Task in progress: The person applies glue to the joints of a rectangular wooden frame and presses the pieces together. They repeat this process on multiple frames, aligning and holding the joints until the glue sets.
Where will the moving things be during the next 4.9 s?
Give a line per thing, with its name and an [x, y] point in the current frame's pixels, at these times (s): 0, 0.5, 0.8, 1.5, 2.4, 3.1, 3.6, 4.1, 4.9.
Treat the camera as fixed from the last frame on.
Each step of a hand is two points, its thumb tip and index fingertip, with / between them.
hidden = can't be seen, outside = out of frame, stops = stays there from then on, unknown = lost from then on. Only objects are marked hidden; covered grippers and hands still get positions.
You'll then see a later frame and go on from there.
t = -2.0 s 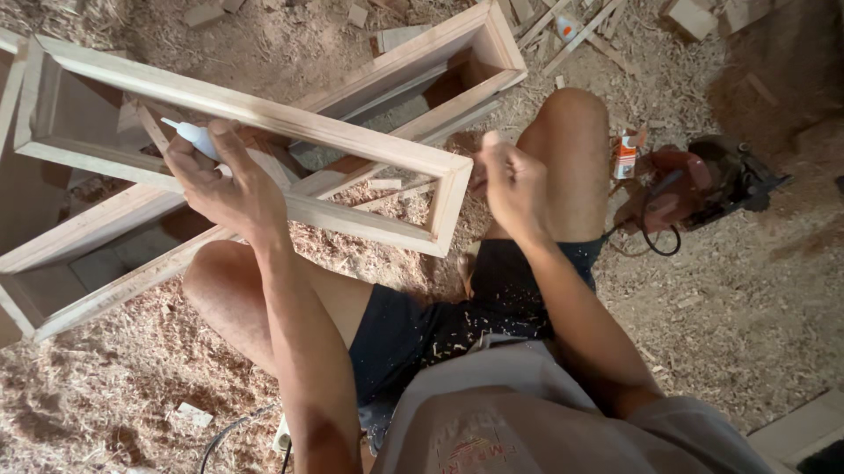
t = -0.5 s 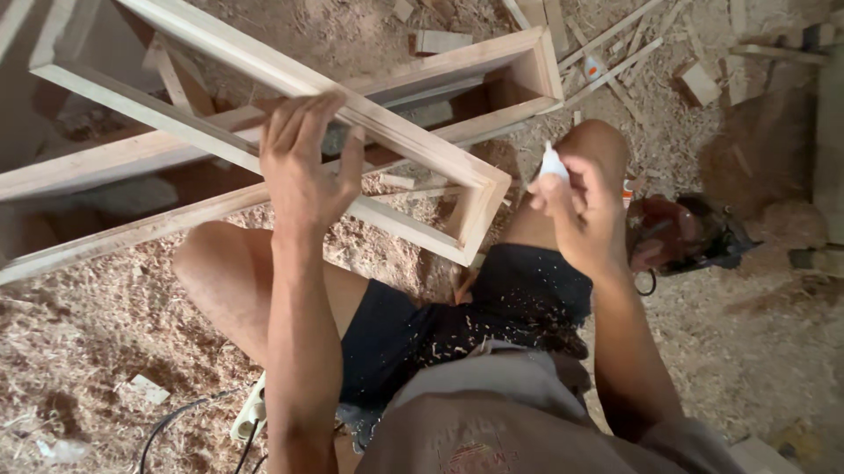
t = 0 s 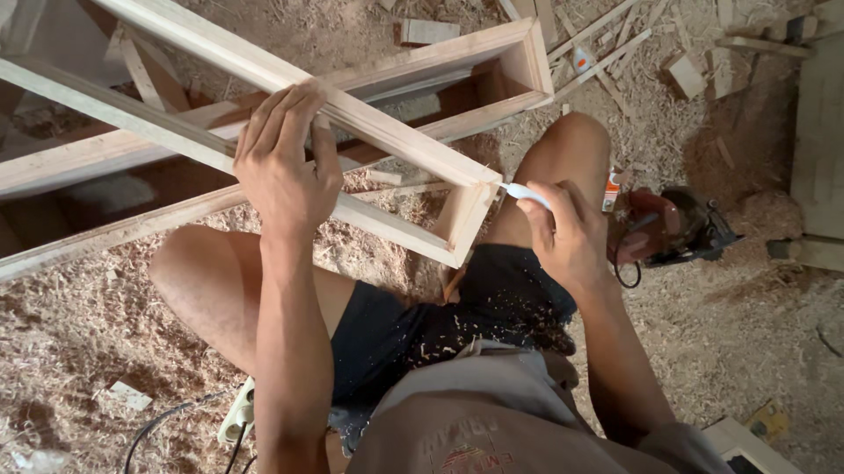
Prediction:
small white glue bottle: [527, 195] [519, 189] [518, 190] [527, 186] [482, 264] [485, 263] [487, 267] [519, 238] [588, 159]
short rectangular wooden frame: [244, 116] [240, 116] [239, 118] [250, 114] [251, 124] [254, 124] [259, 122] [243, 119] [283, 129]
left hand: [311, 119]/[317, 90] [308, 116]/[315, 91] [306, 118]/[314, 93] [310, 115]/[313, 92] [307, 121]/[313, 95] [309, 115]/[317, 92] [314, 116]/[318, 89] [253, 101]/[235, 81] [290, 155]/[223, 136]
right hand: [524, 201]/[532, 186] [522, 196]/[529, 182] [520, 196]/[527, 183] [527, 188]/[537, 181] [487, 266]/[489, 257] [490, 264]/[493, 255] [494, 269]/[494, 259] [532, 238]/[518, 232] [603, 161]/[580, 161]

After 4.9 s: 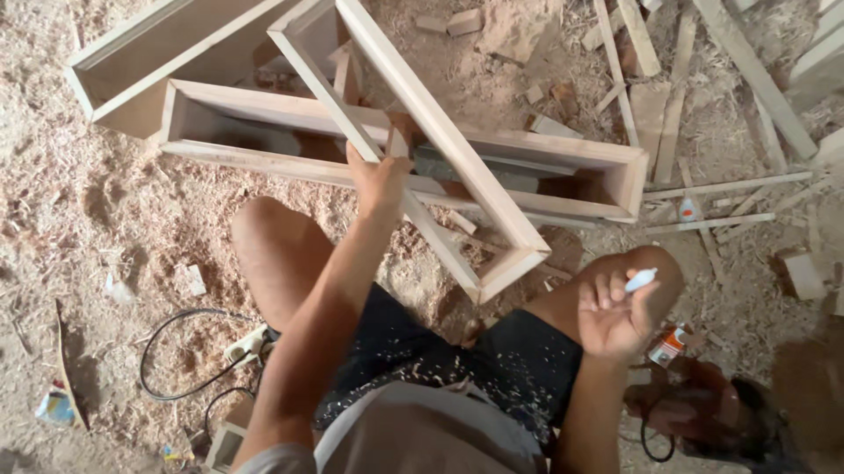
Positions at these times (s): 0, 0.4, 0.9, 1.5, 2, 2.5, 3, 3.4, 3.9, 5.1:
small white glue bottle: [641, 279] [646, 282] [645, 289] [644, 303] [564, 222] [419, 147] [404, 135] [404, 131] [405, 124] [393, 128]
short rectangular wooden frame: [406, 138] [408, 131] [390, 104] [383, 124] [387, 121] [383, 119] [380, 108] [366, 88] [360, 94] [372, 129]
left hand: [401, 161]/[367, 129] [396, 154]/[375, 130] [398, 85]/[416, 49] [402, 105]/[432, 118] [487, 201]/[505, 171] [425, 152]/[421, 166] [409, 137]/[410, 142] [412, 137]/[404, 122] [413, 134]/[402, 113] [403, 136]/[390, 121]
right hand: [656, 288]/[632, 277] [661, 287]/[641, 275] [660, 299]/[641, 284] [660, 315]/[641, 296] [574, 239]/[564, 221] [494, 145]/[488, 149] [514, 37]/[516, 37] [487, 30]/[492, 12] unknown

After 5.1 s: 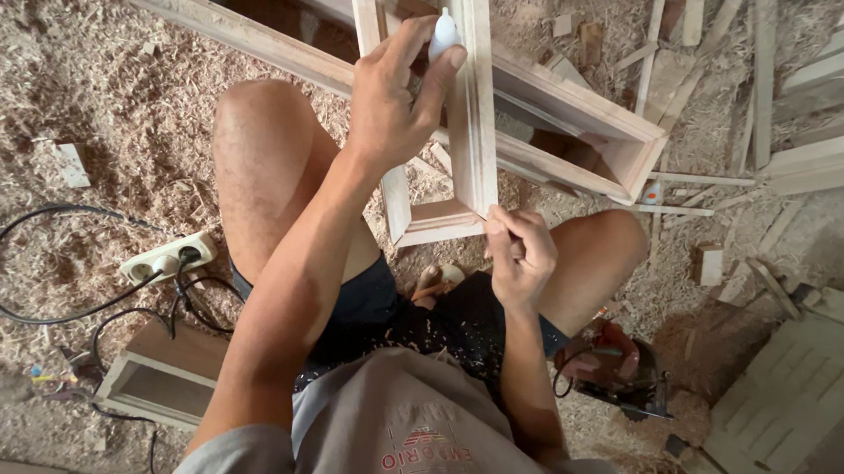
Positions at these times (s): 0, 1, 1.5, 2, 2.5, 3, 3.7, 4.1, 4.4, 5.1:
small white glue bottle: [444, 37] [439, 33] [439, 33] [437, 31] [427, 28] [422, 25] [416, 24] [428, 34] [424, 37] [441, 36]
short rectangular wooden frame: [429, 33] [452, 41] [460, 49] [458, 41] [452, 29] [456, 9] [451, 1] [454, 11] [461, 19] outside
left hand: [456, 53]/[442, 23] [455, 48]/[446, 37] [453, 49]/[444, 37] [451, 49]/[444, 37] [437, 39]/[431, 31] [436, 40]/[423, 18] [429, 38]/[418, 18] [439, 47]/[432, 26] [438, 51]/[434, 44] [453, 45]/[444, 44]
right hand: [494, 223]/[496, 211] [489, 227]/[494, 226] [490, 223]/[492, 220] [497, 220]/[499, 219] [499, 216]/[496, 221] [494, 210]/[488, 218] [486, 222]/[491, 225] [493, 212]/[490, 224] [498, 202]/[489, 205] outside

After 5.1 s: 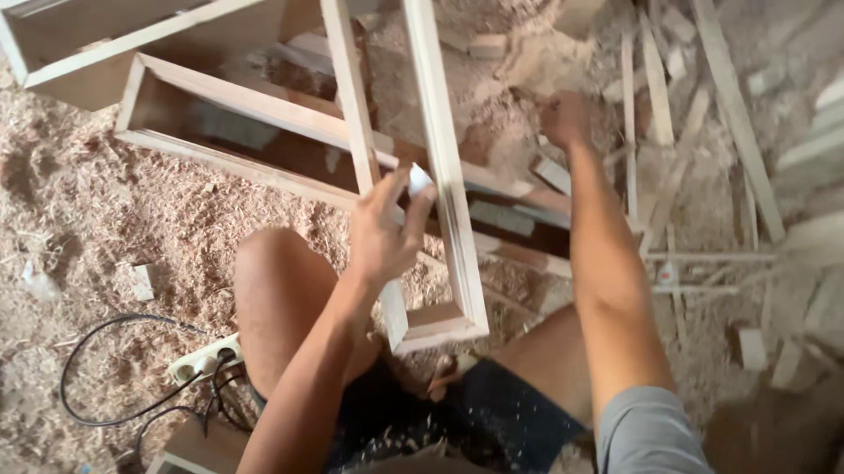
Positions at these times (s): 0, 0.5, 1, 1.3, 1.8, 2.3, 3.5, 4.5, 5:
short rectangular wooden frame: [400, 142] [406, 154] [402, 162] [389, 168] [386, 181] [381, 182] [374, 186] [383, 186] [387, 196]
left hand: [428, 187]/[424, 184] [425, 192]/[422, 175] [430, 192]/[427, 167] stops
right hand: [546, 101]/[542, 108] [488, 78]/[498, 59] [540, 138]/[539, 135] [462, 324]/[466, 320] [399, 348]/[387, 338] [406, 348]/[401, 339] [404, 355]/[407, 329] [404, 362]/[403, 336] [398, 371]/[397, 343]

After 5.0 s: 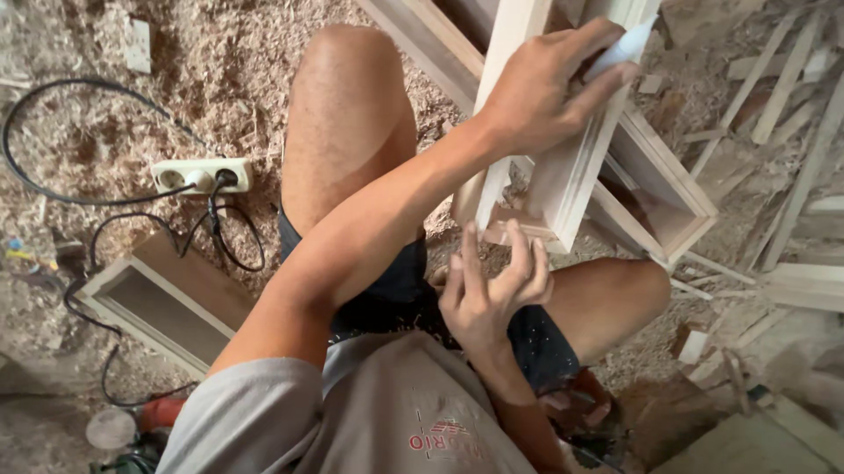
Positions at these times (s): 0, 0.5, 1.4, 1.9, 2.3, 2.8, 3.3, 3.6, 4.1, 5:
small white glue bottle: [622, 50] [614, 56] [605, 233] [534, 274] [509, 257] [504, 252] [506, 251] [501, 254] [499, 254] [587, 277]
short rectangular wooden frame: [561, 59] [577, 54] [606, 41] [579, 48] [570, 63] [563, 71] stops
left hand: [626, 74]/[620, 42] [621, 79]/[616, 49] [596, 249]/[610, 227] [553, 28]/outside [551, 39]/outside [553, 40]/[532, 0] [554, 40]/[537, 7] [556, 37]/[537, 10] [556, 38]/[542, 18] [550, 32]/[536, 6]
right hand: [464, 261]/[475, 232] [463, 256]/[484, 226] [592, 245]/[611, 220] [528, 275]/[546, 261] [505, 261]/[520, 250] [497, 257]/[516, 245] [497, 258]/[517, 244] [495, 258]/[514, 246] [491, 260]/[511, 247] [587, 277]/[597, 275]

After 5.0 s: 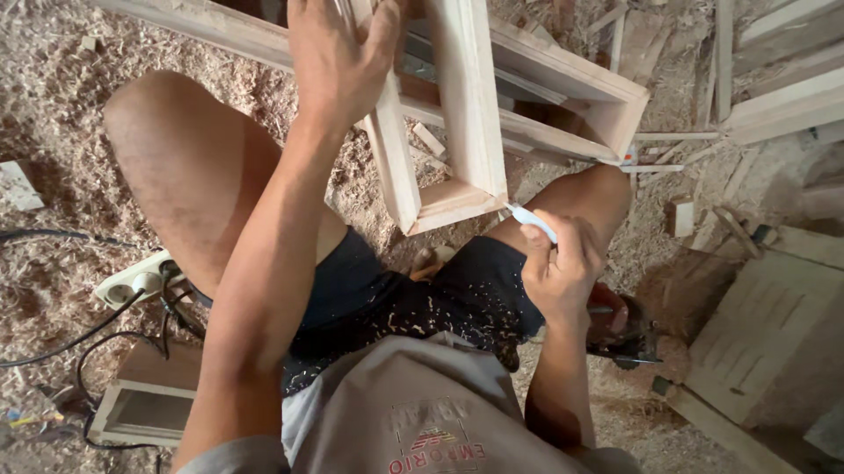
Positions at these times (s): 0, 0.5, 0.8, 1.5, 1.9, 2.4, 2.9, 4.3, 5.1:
small white glue bottle: [531, 221] [528, 220] [533, 222] [532, 223] [543, 208] [564, 202] [579, 210] hidden hidden
short rectangular wooden frame: [411, 39] [412, 39] [412, 38] [414, 33] outside outside [268, 0] outside outside
right hand: [531, 221]/[540, 215] [524, 220]/[536, 213] [528, 222]/[542, 215] [532, 225]/[541, 219] [561, 212]/[541, 209] [578, 204]/[561, 197] [591, 211]/[574, 204] [597, 180]/[582, 170] unknown

